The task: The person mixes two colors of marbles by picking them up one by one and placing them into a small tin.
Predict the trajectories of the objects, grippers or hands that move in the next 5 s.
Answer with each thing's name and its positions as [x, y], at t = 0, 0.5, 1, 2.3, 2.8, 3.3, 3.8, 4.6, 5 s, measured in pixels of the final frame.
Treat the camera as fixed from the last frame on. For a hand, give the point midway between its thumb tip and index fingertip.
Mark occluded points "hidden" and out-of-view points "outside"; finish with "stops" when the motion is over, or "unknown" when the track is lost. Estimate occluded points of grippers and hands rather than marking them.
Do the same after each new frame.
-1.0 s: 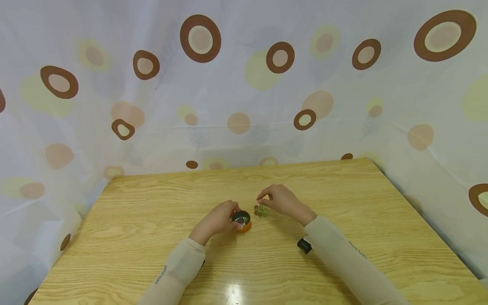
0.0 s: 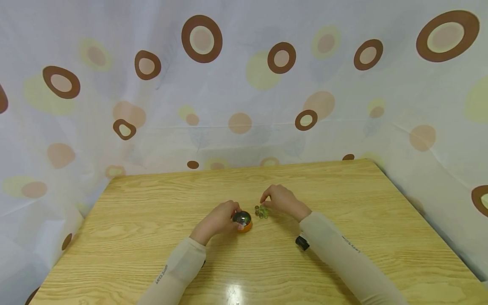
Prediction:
green glass marble: [262, 207] [262, 205] [263, 204] [260, 202] [247, 209] [241, 216] hidden hidden hidden
right hand: [267, 203] [266, 203] [267, 202] [264, 202] [252, 209] [247, 215] [249, 211] [257, 202] [259, 202]

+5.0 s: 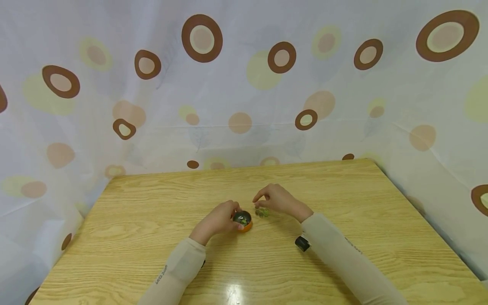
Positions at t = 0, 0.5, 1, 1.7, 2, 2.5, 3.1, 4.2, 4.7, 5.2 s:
reddish-brown glass marble: [257, 208] [257, 208] [257, 207] [257, 206] [258, 206] [258, 203] [252, 205] [240, 215] hidden hidden
right hand: [260, 201] [261, 203] [261, 204] [261, 204] [262, 204] [263, 202] [257, 204] [246, 214] [250, 207] [259, 200]

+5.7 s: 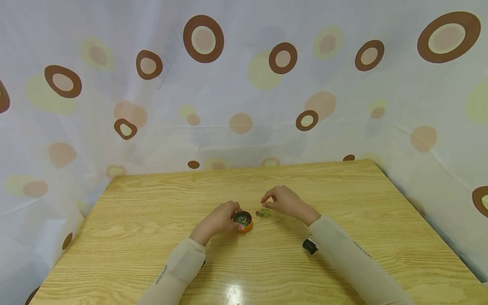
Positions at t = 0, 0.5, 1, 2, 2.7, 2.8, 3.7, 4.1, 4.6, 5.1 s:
yellow-green glass marble: [267, 211] [267, 211] [267, 211] [269, 209] [270, 208] [270, 207] [263, 206] [259, 207] [250, 212] [245, 215]
right hand: [267, 202] [271, 205] [271, 206] [273, 206] [274, 205] [274, 205] [267, 204] [263, 206] [255, 210] [250, 212]

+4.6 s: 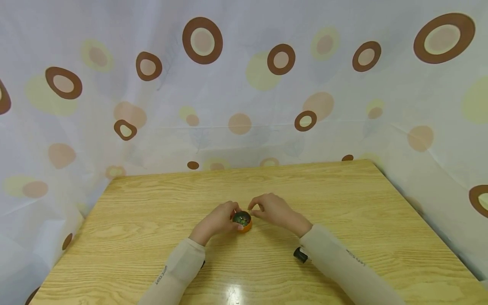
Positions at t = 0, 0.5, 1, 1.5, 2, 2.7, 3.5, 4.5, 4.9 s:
right hand: [255, 210] [249, 212] [252, 208] [259, 203] [264, 204] stops

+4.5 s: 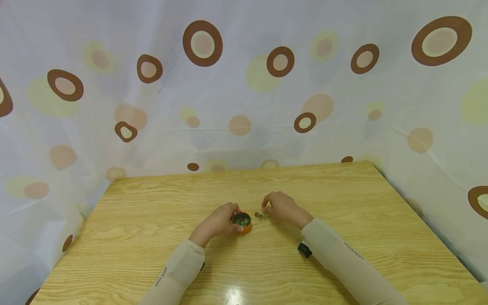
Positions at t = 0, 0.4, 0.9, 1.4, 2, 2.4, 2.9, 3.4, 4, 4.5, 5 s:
green glass marble: [263, 209] [260, 209] [254, 209] [249, 214] [246, 217] hidden hidden hidden hidden hidden hidden
right hand: [267, 207] [264, 207] [259, 208] [254, 211] [252, 214] [253, 210] [257, 208] [264, 210] [270, 213] stops

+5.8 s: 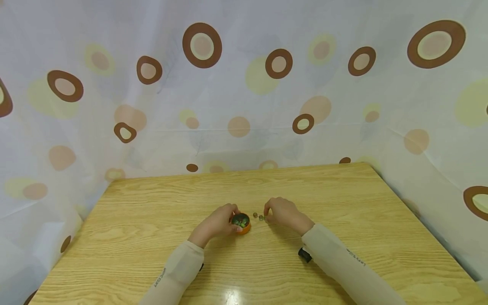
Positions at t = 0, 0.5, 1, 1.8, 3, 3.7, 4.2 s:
yellow-green glass marble: [266, 216] [266, 216] [266, 214] [254, 209] hidden hidden hidden
right hand: [270, 216] [271, 216] [270, 214] [258, 209] [252, 210] [260, 209] [265, 214]

